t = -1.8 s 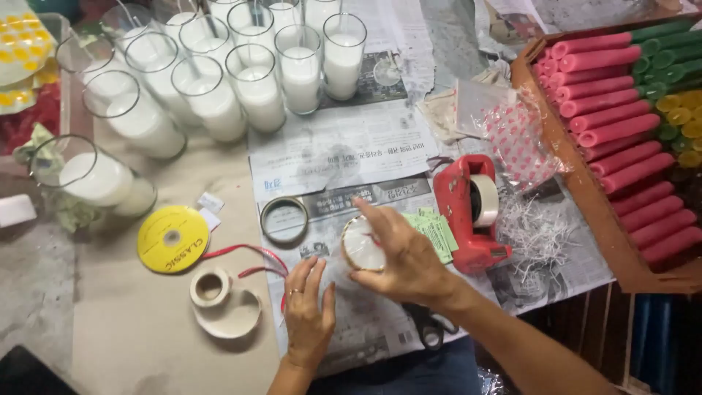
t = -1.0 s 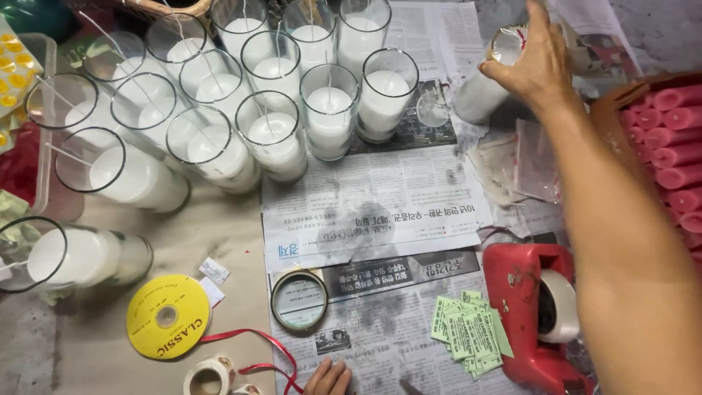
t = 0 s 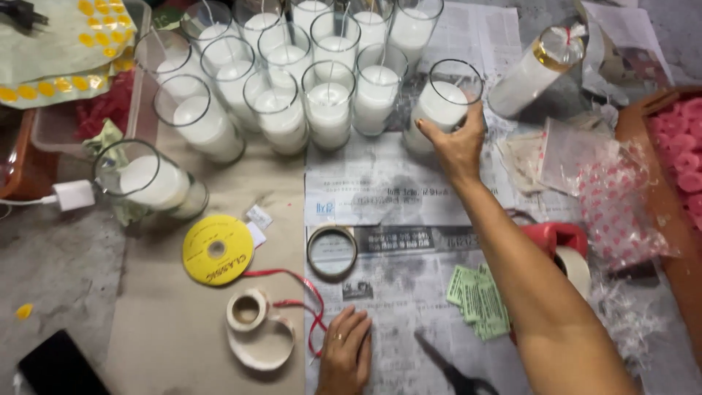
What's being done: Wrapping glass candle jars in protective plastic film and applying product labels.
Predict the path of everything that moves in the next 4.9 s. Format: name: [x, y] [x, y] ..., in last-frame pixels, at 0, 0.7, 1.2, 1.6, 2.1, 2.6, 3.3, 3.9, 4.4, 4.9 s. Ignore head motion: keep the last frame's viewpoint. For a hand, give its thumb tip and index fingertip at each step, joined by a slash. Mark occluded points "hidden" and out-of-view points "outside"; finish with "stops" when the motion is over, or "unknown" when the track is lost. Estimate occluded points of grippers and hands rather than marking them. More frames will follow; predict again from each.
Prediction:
glass jar with white candle: [442, 105] [415, 339] stops
black scissors: [452, 373] [453, 387] outside outside outside outside outside outside stops
green product label: hidden hidden hidden hidden hidden hidden hidden hidden [479, 311] outside
left hand: [367, 334]/[369, 320] [353, 360]/[353, 337] [404, 337]/[407, 322] [445, 393]/[402, 292] [443, 364]/[437, 335] [442, 332]/[436, 336] outside outside outside outside
right hand: [420, 120]/[458, 88] [419, 360]/[441, 320] outside/[464, 373] outside/[470, 382] outside/[496, 374] [478, 390]/[476, 350] outside/[469, 374] [476, 347]/[481, 334] [470, 316]/[475, 321] outside

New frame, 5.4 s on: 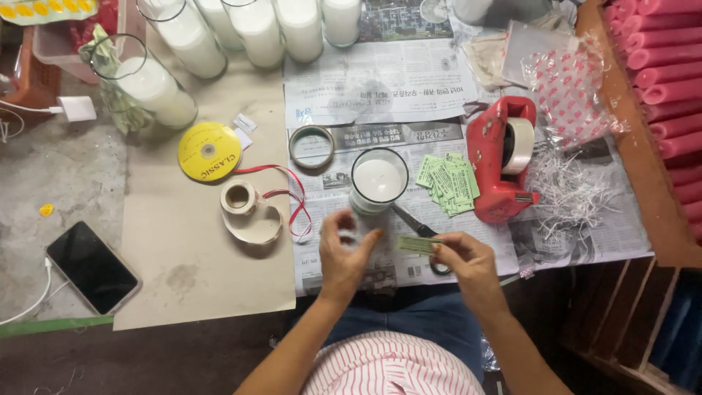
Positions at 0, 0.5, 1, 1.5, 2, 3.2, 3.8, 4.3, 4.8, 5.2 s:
glass jar with white candle: [377, 181] [371, 185] [391, 183] [391, 183] [383, 187] [395, 193] [390, 193] [398, 201] [392, 197] [396, 184]
green product label: [417, 246] [443, 245] [399, 216] [393, 211] [385, 218] [399, 224] [390, 227] [412, 227] [414, 218] [422, 199]
left hand: [381, 232]/[352, 215] [366, 195]/[376, 168] [382, 202]/[385, 166] [402, 219]/[383, 178] [395, 224]/[373, 178] [414, 233]/[386, 178] [385, 227]/[388, 191] [396, 231]/[396, 187] [403, 231]/[393, 181] [417, 220]/[392, 165]
right hand: [435, 248]/[432, 244] [464, 247]/[456, 242] [414, 210]/[420, 213] [411, 212]/[416, 210] [528, 188]/[524, 186] [424, 219]/[434, 226] [443, 233]/[447, 212] [534, 192]/[531, 188] [531, 210]/[530, 209] [485, 232]/[477, 232]

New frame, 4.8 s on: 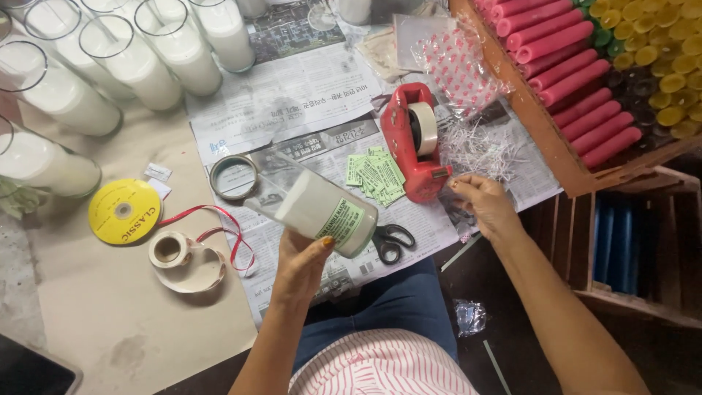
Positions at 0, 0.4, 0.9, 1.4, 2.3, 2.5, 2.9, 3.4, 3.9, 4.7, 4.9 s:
glass jar with white candle: [315, 208] [313, 195] [297, 200] [295, 211] [285, 209] [278, 201] [301, 186] stops
green product label: [341, 223] [342, 203] [348, 203] [350, 204] [319, 206] [311, 214] hidden hidden hidden hidden hidden
white sticker roll: [168, 250] [168, 250] [168, 250] [168, 250] [168, 250] [168, 250] [168, 250] [168, 250] [171, 247] [157, 248] [153, 248]
left hand: [332, 238]/[314, 192] [340, 225]/[307, 178] [349, 230]/[318, 194] [343, 243]/[274, 188] [292, 225]/[269, 191] [295, 216]/[254, 180] [319, 220]/[291, 168] [201, 268]/[199, 265] [223, 247]/[216, 254] [213, 257]/[206, 240] [213, 258]/[198, 236]
right hand: [451, 184]/[450, 183] [413, 215]/[407, 218] [358, 217]/[360, 235] [348, 217]/[352, 232] [319, 240]/[336, 240] [349, 246]/[355, 236] [370, 228]/[371, 212] [325, 259]/[324, 255] [240, 271]/[234, 268] [222, 245]/[216, 245] [222, 245]/[220, 245]

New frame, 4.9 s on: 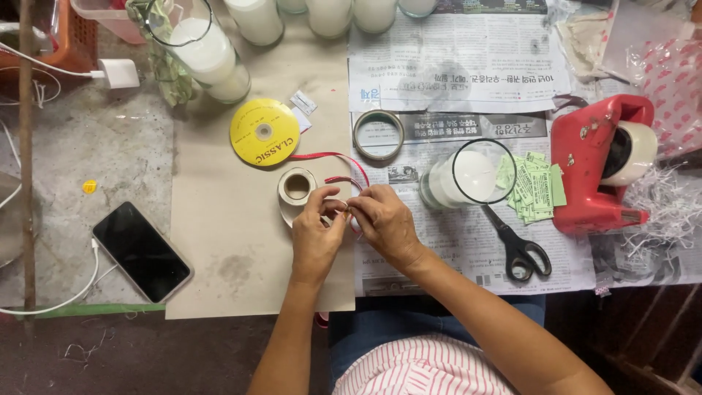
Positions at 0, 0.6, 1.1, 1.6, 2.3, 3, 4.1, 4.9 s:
small round sticker: [343, 206] [367, 201] [401, 212] [426, 224] [479, 256] [471, 256] [505, 238] [499, 252]
left hand: [343, 216]/[338, 190] [334, 220]/[332, 193] [375, 209]/[376, 189] [390, 226]/[411, 213] [474, 266]/[471, 262] [464, 275]/[471, 275] [409, 260]/[379, 234] [493, 254]/[489, 252]
right hand: [353, 206]/[350, 205] [373, 201]/[370, 197] [407, 213]/[404, 211] [433, 224]/[428, 222] [488, 255]/[481, 247] [467, 245]/[465, 245] [520, 238]/[508, 234] [527, 236]/[512, 223]

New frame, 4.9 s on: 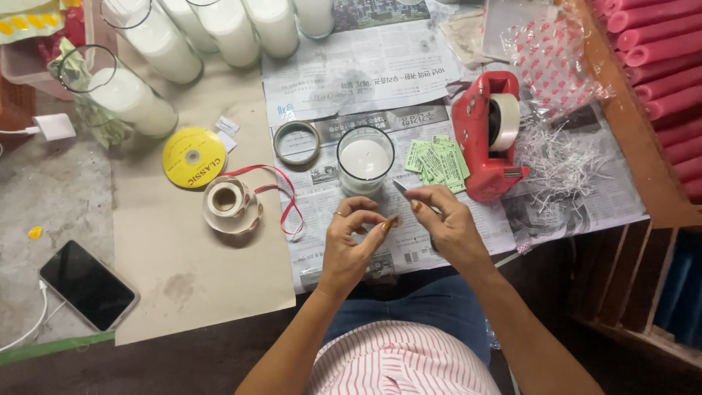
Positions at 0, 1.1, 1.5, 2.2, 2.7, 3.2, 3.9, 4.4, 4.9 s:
glass jar with white candle: [364, 160] [364, 152] [378, 190] [376, 195] [379, 168] [375, 169] stops
green product label: hidden [367, 189] [382, 222] [380, 227] [370, 212] hidden hidden hidden hidden
gold tape roll: [296, 144] [296, 144] [296, 144] [296, 144] [296, 144] [300, 144] [346, 251] [358, 251] [371, 247]
small round sticker: [394, 222] [439, 191] [384, 177] [381, 186] hidden hidden hidden hidden hidden
left hand: [388, 224]/[386, 224] [371, 140]/[364, 119] [361, 151]/[385, 156] [365, 156]/[383, 160] [383, 187]/[381, 141] [308, 166]/[305, 163] [354, 257]/[364, 249] [362, 255]/[371, 244] [377, 257]/[379, 242]
right hand: [416, 203]/[405, 195] [446, 198]/[442, 191] [393, 174]/[390, 179] [381, 185]/[390, 190] [364, 210]/[397, 153] [361, 203]/[397, 144] [373, 242]/[357, 236] [382, 245]/[377, 244] [395, 222]/[386, 226]

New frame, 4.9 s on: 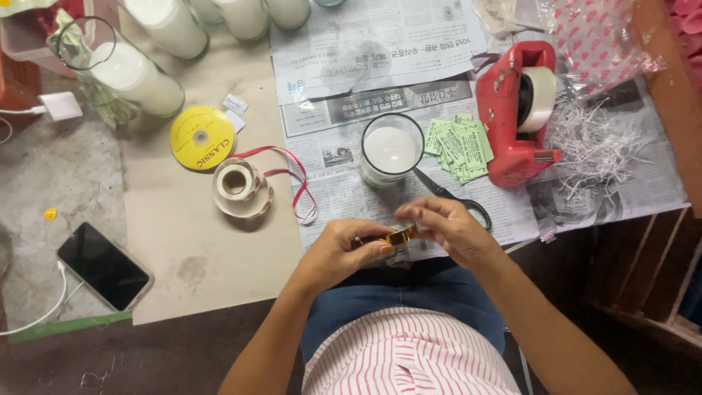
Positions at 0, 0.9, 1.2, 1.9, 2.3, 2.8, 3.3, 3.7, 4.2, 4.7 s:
gold tape roll: [386, 238] [377, 219] [375, 218] [370, 227] [375, 230] [336, 204] [296, 167] [298, 166] [298, 163] [299, 159]
left hand: [392, 248]/[394, 232] [401, 237]/[393, 233] [399, 235]/[388, 237] [398, 245]/[375, 238] [406, 249]/[381, 243] [359, 226]/[346, 234] [328, 186]/[312, 192] [331, 186]/[314, 192] [331, 183]/[315, 189] [333, 178]/[318, 184]
right hand: [411, 212]/[401, 215] [413, 222]/[406, 213] [410, 215]/[407, 214] [417, 222]/[407, 210] [404, 223]/[402, 219] [423, 185]/[426, 184] [440, 181]/[442, 177] [442, 177]/[444, 175] [442, 176]/[444, 173] [440, 162]/[444, 160]

